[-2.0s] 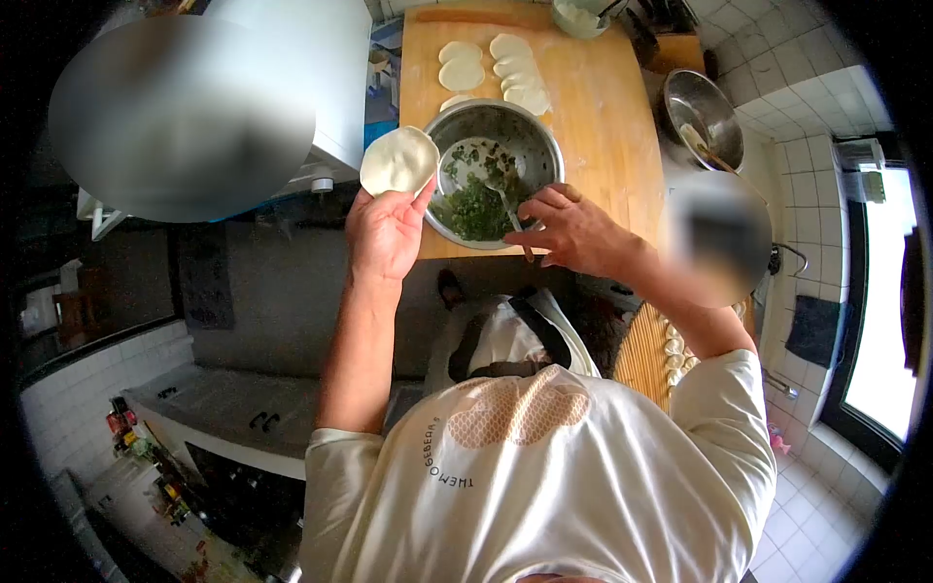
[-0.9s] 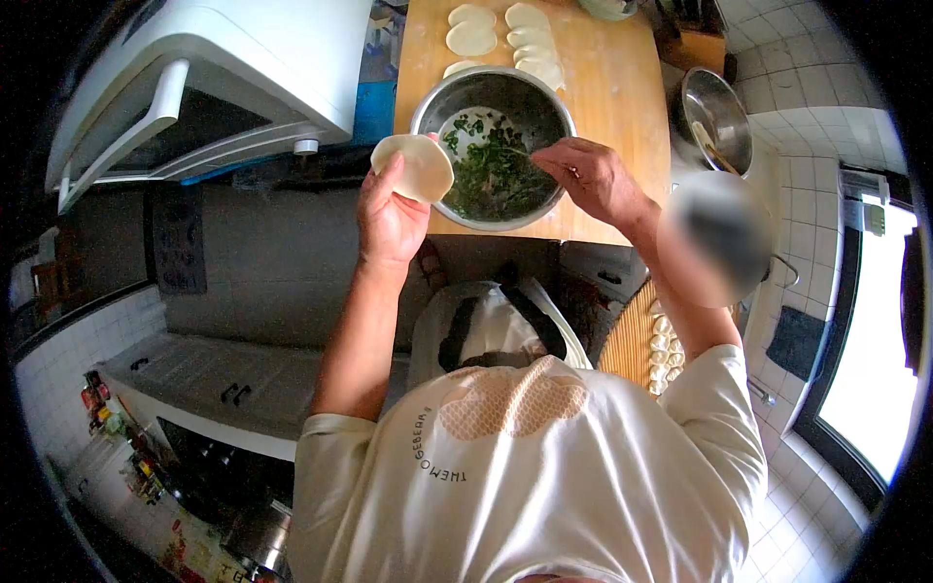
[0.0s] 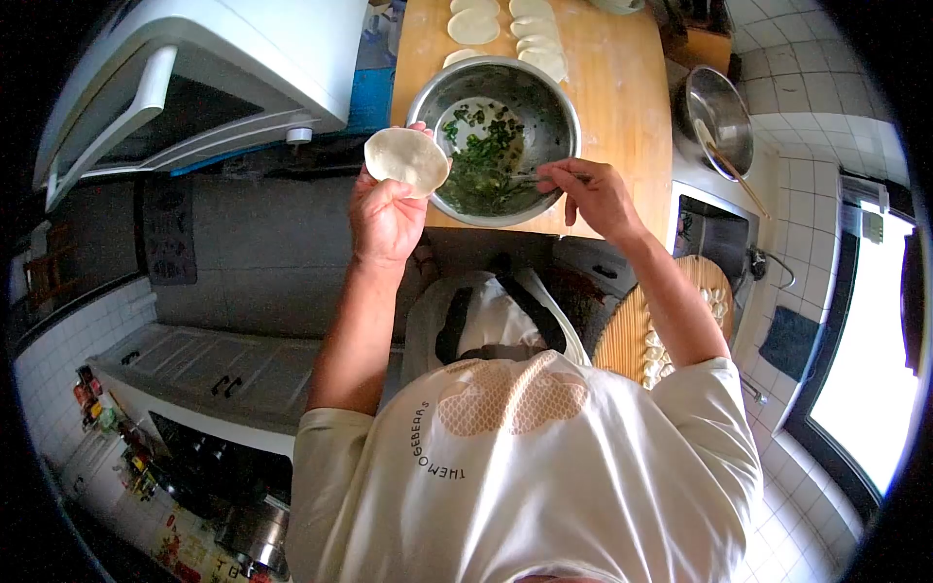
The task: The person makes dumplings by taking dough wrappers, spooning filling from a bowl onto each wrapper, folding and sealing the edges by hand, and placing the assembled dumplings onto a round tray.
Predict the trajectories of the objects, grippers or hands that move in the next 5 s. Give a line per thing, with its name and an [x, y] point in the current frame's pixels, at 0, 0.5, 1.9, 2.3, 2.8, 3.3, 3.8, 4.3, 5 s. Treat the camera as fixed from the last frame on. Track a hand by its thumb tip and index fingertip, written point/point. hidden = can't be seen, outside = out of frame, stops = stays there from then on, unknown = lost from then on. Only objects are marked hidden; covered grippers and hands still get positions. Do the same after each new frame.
metal spoon: [522, 179] [512, 182] [529, 168] [538, 170] [529, 165] [533, 166] [522, 173] [534, 205] [534, 205]
round dough wrapper: [407, 162] [384, 165] [486, 145] [475, 142] [475, 139] [475, 141] [458, 152] [478, 169] [471, 181]
left hand: [407, 189]/[401, 129] [383, 183]/[378, 131] [426, 108]/[492, 103] [413, 110]/[475, 103] [413, 107]/[478, 105] [414, 107]/[479, 104] [397, 118]/[463, 117] [416, 126]/[480, 129] [421, 135]/[482, 150]
right hand: [554, 173]/[543, 172] [562, 171]/[542, 174] [590, 222]/[573, 198] [588, 229]/[578, 208] [578, 225]/[566, 204] [587, 218]/[573, 197] [543, 213]/[536, 187] [521, 191]/[518, 162] [506, 182]/[503, 157]

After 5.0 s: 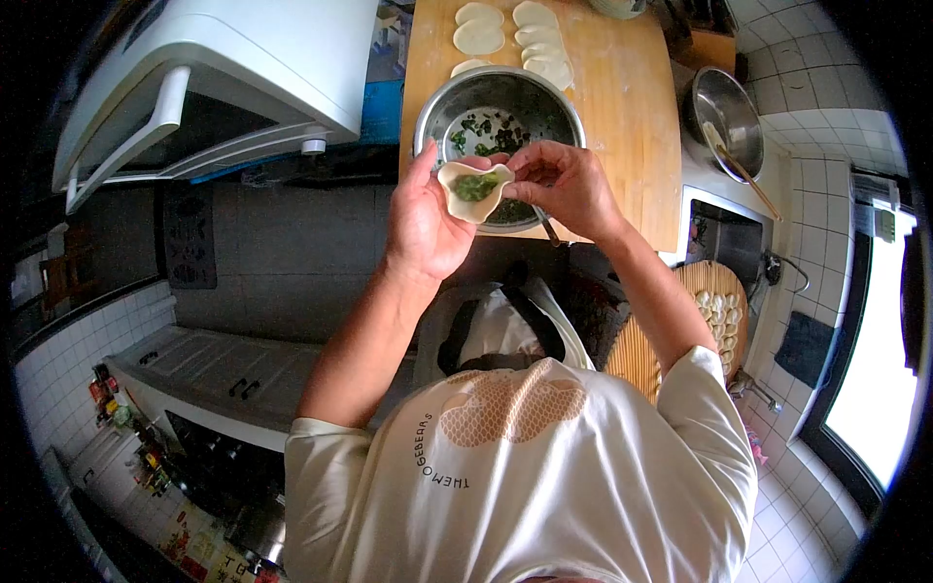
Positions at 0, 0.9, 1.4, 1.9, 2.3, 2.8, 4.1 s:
round dough wrapper: [474, 189] [475, 185] [479, 184] [490, 166] [496, 166] [508, 155] [504, 151]
left hand: [424, 146]/[482, 159] [428, 141]/[482, 152] [431, 141]/[486, 151] [499, 187]/[505, 144] [515, 186]/[519, 148] [526, 177]/[522, 146] [529, 161]/[516, 122]
right hand: [508, 189]/[505, 165] [515, 178]/[512, 160] [511, 186]/[508, 157] [518, 166]/[513, 151] [518, 177]/[513, 159] [530, 152]/[533, 141] [513, 156]/[510, 139]

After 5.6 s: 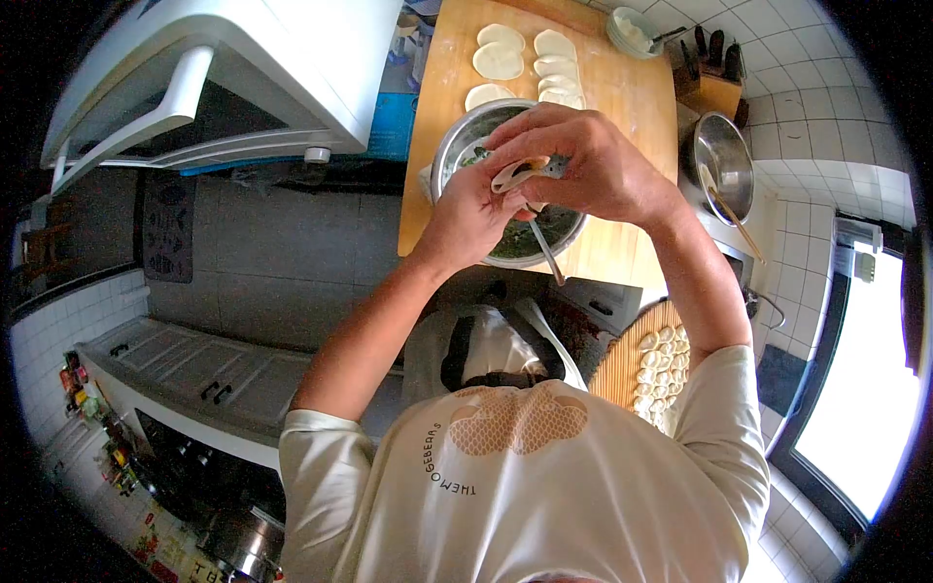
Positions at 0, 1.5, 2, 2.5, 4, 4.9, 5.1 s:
round dough wrapper: [518, 173] [525, 175] [533, 176] [529, 181] [542, 214] [629, 285] [640, 295]
left hand: [536, 183]/[545, 165] [538, 177]/[534, 142] [530, 143]/[548, 162] [533, 135]/[543, 155] [504, 166]/[564, 186] [548, 175]/[564, 186] [534, 157]/[546, 161]
right hand: [516, 188]/[501, 173] [550, 170]/[529, 119] [547, 155]/[506, 125] [541, 147]/[488, 121] [526, 249]/[565, 167] [565, 252]/[561, 247] [652, 293]/[641, 284]

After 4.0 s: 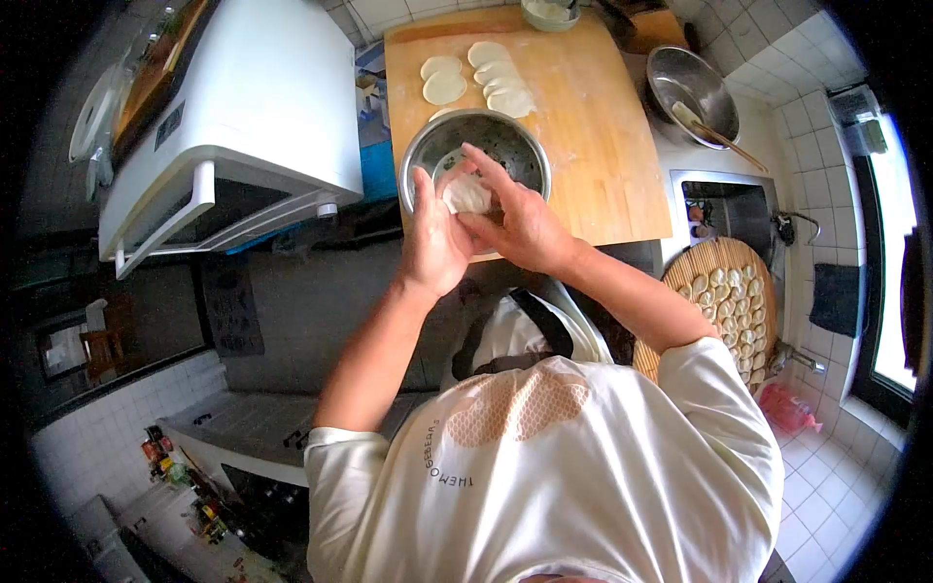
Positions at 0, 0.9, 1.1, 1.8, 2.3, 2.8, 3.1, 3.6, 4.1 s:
round dough wrapper: [466, 194] [599, 233] [620, 241] [698, 401] [691, 393] hidden hidden hidden hidden
round dough wrapper: [510, 102] [510, 102] [510, 102] [510, 102] [510, 102] [510, 102] [503, 107] [528, 84] [447, 130]
left hand: [411, 169]/[480, 165] [458, 162]/[500, 167] [449, 153]/[477, 153] [501, 143]/[513, 137] [482, 152]/[492, 146] [453, 174]/[465, 166] [410, 209]/[422, 202] [450, 204]/[468, 193] [445, 142]/[453, 122]
right hand: [468, 226]/[473, 150] [509, 220]/[505, 216] [631, 234]/[619, 230] [706, 397]/[704, 398] [700, 394]/[699, 398] [555, 133]/[561, 118] [489, 98]/[492, 84] [535, 64]/[529, 62] [511, 179]/[472, 148]

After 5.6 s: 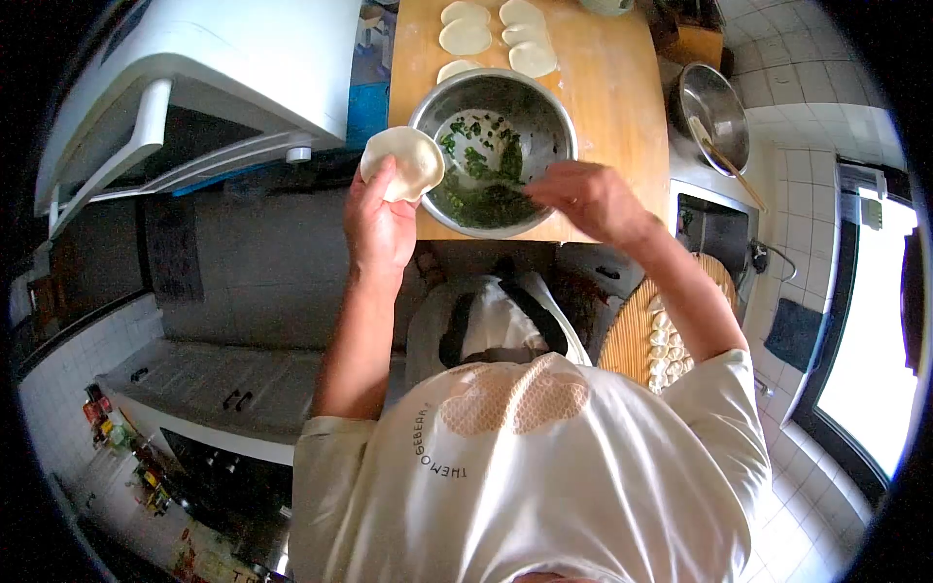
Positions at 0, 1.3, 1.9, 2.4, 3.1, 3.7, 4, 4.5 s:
metal spoon: [513, 188] [516, 185] [523, 174] [524, 186] [559, 151] [510, 178] [526, 187] [528, 193]
round dough wrapper: [402, 162] [368, 171] [471, 157] [472, 159] [460, 154] [426, 164] stops
left hand: [384, 160]/[387, 142] [326, 173]/[349, 146] [414, 132]/[467, 122] [418, 135]/[469, 123] [409, 131]/[456, 114] [365, 149]/[418, 131] [362, 150]/[413, 131] [358, 153]/[407, 131]
right hand: [539, 194]/[531, 184] [564, 175]/[544, 180] [573, 212]/[557, 198] [581, 232]/[564, 216] [623, 184]/[594, 172] [547, 193]/[540, 185] [558, 183]/[552, 175] [562, 181]/[547, 184]

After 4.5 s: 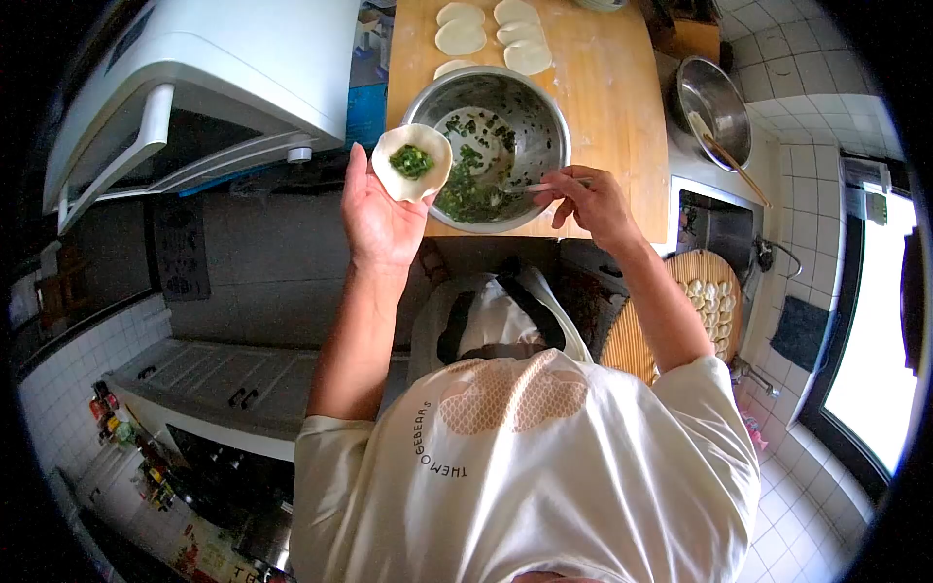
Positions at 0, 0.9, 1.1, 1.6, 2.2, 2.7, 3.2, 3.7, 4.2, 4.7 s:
metal spoon: [522, 188] [515, 170] [521, 169] [517, 185] [515, 187] [510, 183] [527, 166] [512, 218] stops
round dough wrapper: [411, 162] [461, 157] [459, 160] [456, 159] [456, 159] [457, 159] [449, 165] [467, 186] stops
left hand: [351, 150]/[399, 129] [405, 132]/[454, 118] [403, 132]/[454, 117] [402, 132]/[449, 120] [402, 131]/[449, 119] [404, 129]/[454, 118] [395, 138]/[446, 129] [411, 150]/[463, 144] [417, 155]/[464, 151] [420, 159]/[469, 156]
right hand: [555, 175]/[541, 179] [564, 210]/[551, 193] [582, 220]/[561, 209] [554, 235]/[547, 217] [563, 237]/[553, 223] [563, 229]/[548, 214] [555, 203]/[549, 182] [515, 203]/[516, 153] [505, 200]/[501, 175] [510, 196]/[509, 179]

